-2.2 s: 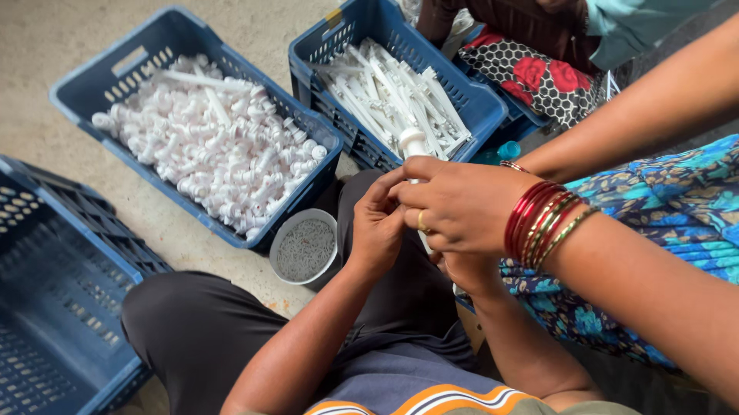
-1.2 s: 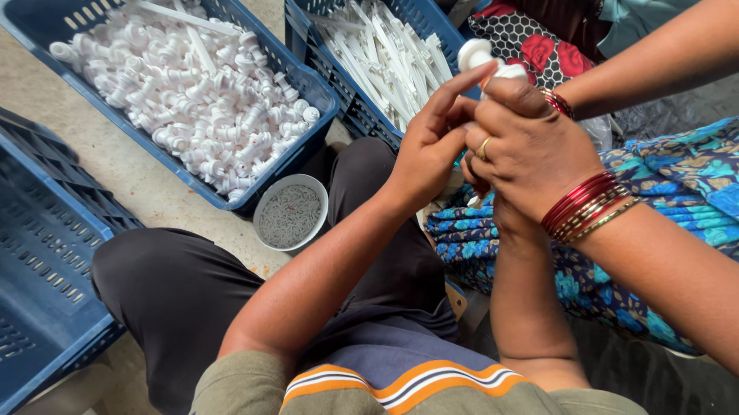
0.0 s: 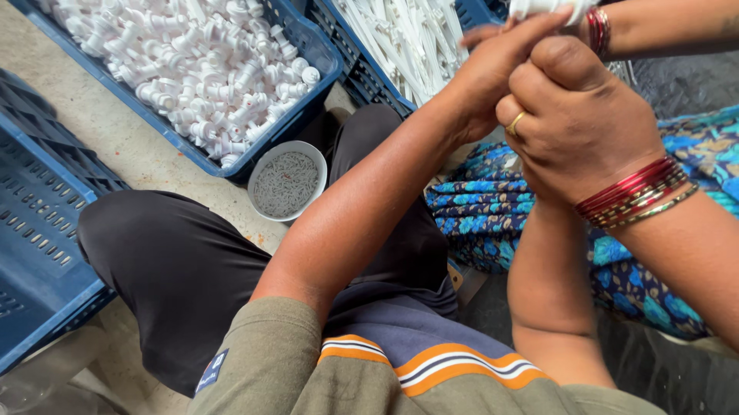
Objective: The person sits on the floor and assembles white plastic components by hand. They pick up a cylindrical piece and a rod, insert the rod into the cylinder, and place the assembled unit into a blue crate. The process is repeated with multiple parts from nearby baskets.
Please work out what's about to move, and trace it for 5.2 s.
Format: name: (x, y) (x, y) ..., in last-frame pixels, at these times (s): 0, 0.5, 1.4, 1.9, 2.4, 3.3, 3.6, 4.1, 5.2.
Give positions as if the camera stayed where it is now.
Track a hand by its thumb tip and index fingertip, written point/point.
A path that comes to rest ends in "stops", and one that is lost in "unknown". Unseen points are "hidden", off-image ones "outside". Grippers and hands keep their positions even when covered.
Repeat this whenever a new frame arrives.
white plastic cylindrical piece: (540, 7) (557, 14) (600, 32) stops
left hand: (558, 3)/(578, 23) outside/(335, 16) (335, 26)/(319, 9) (334, 32)/(320, 19) (344, 37)/(329, 25) (339, 41)/(326, 35) stops
right hand: (557, 67)/(564, 43) (507, 88)/(592, 70) (409, 179)/(420, 167) (421, 179)/(435, 171) (428, 178)/(442, 172) stops

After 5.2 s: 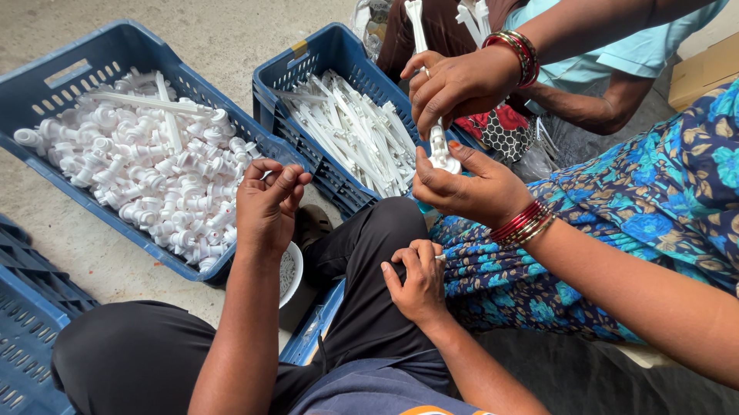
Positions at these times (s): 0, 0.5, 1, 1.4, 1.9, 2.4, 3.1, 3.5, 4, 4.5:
left hand: (289, 169)/(277, 165) (291, 168)/(278, 165) (305, 175)/(293, 173) (307, 176)/(296, 174) (330, 189)/(327, 179) (416, 179)/(430, 160) (429, 176)/(427, 167) (437, 185)/(443, 171) (433, 183)/(438, 170) (433, 184)/(422, 167)

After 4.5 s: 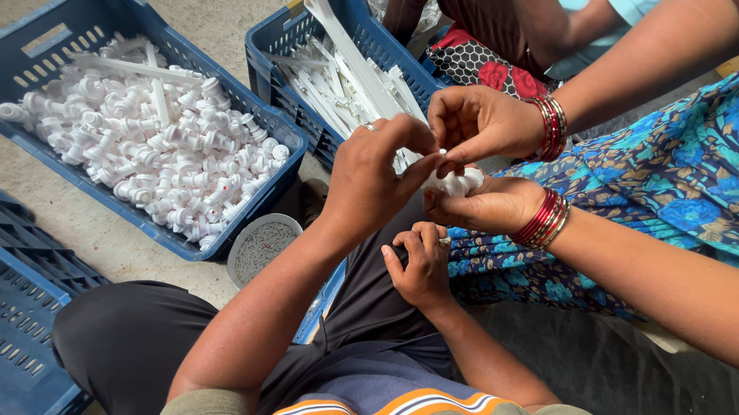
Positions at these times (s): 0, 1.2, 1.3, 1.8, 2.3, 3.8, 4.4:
left hand: (440, 160)/(428, 141) (295, 227)/(302, 221) (332, 313)/(346, 312) (374, 410)/(385, 404) (366, 405)/(385, 401) (373, 409)/(382, 400) (382, 325)/(373, 314)

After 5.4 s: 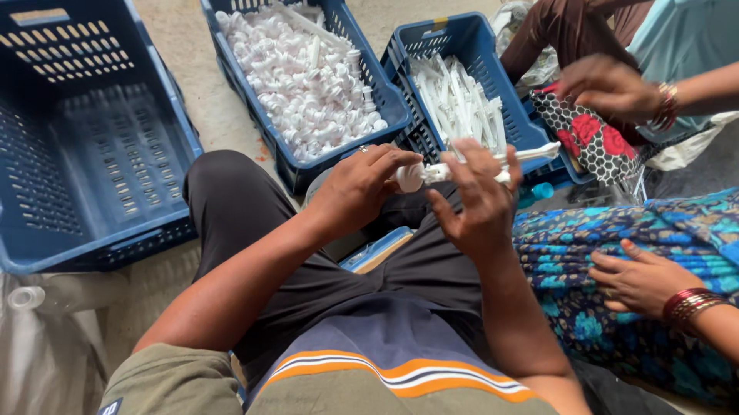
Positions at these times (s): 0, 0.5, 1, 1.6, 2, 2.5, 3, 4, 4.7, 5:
white plastic cylindrical piece: (409, 176) (375, 177) (336, 142) (278, 96) (284, 98) (296, 110) (302, 103) (300, 99) (310, 105) (305, 101)
long white plastic rod: (491, 163) (420, 174) (376, 153) (324, 120) (322, 125) (380, 128) (388, 125) (387, 132) stops
left hand: (403, 188)/(418, 158) (376, 187)/(385, 149) (329, 154)/(343, 127) (285, 120)/(288, 98) (280, 115)/(286, 97) (296, 122)/(297, 113) (298, 117)/(302, 108) (299, 109)/(298, 101) (308, 116)/(310, 100) (306, 112)/(306, 93)
right hand: (432, 191)/(448, 161) (406, 185)/(412, 165) (404, 148)/(398, 137) (323, 127)/(320, 125) (326, 125)/(318, 125) (334, 138)/(325, 120) (338, 135)/(325, 115) (339, 128)/(324, 105) stops

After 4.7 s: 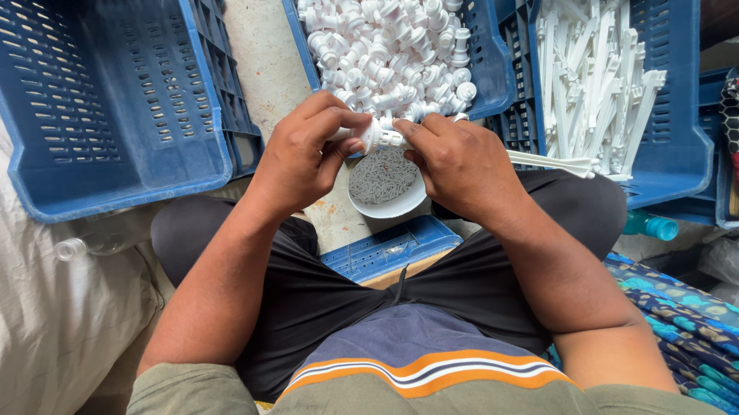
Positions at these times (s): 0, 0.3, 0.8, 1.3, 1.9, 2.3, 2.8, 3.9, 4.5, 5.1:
white plastic cylindrical piece: (365, 135) (360, 130) (362, 128) (367, 127) (347, 117) (354, 112) (355, 98) (167, 66) stops
long white plastic rod: (485, 153) (480, 152) (484, 150) (487, 150) (479, 119) (499, 122) (445, 113) (108, 21) stops
left hand: (362, 141)/(368, 120) (359, 138)/(363, 114) (361, 137)/(362, 116) (365, 137)/(368, 118) (345, 132)/(340, 104) (352, 125)/(344, 98) (336, 123)/(334, 91) (136, 129)/(118, 118) (376, 209)/(377, 176) (372, 166)/(365, 138)
right hand: (404, 157)/(397, 124) (406, 156)/(396, 121) (406, 152)/(394, 117) (403, 146)/(391, 112) (437, 134)/(439, 108) (430, 128)/(431, 106) (434, 130)/(437, 99) (423, 116)/(436, 95) (548, 71)/(552, 53) (624, 83)/(673, 50)

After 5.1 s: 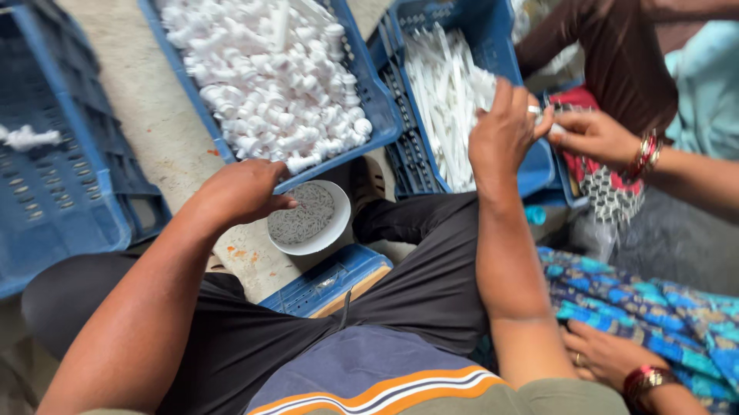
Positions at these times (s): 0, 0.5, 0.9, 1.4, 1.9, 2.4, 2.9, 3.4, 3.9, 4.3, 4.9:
long white plastic rod: (543, 118) (347, 124) (332, 146) (387, 136) (388, 138) (354, 147) (356, 148) (344, 153) (359, 137) (341, 138) (345, 123)
white plastic cylindrical piece: hidden hidden hidden hidden (248, 143) (250, 126) (255, 124) (256, 121) (248, 122) (248, 119) (270, 119)
left hand: (294, 206)/(282, 182) (313, 171)/(309, 142) (286, 142)/(279, 117) (245, 142)/(246, 145) (256, 154)/(252, 137) (235, 124)/(248, 105) (259, 144)/(256, 106) (253, 142)/(252, 104) (255, 139)/(246, 109) (262, 136)/(244, 103) (261, 119)/(261, 96)
right hand: (481, 106)/(505, 79) (339, 140)/(330, 114) (321, 142)/(319, 120) (341, 133)/(355, 126) (349, 132)/(354, 121) (322, 142)/(318, 117) (303, 144)/(301, 120) (306, 144)/(303, 135) (298, 147)/(285, 116) (297, 145)/(284, 114) (314, 134)/(312, 107)

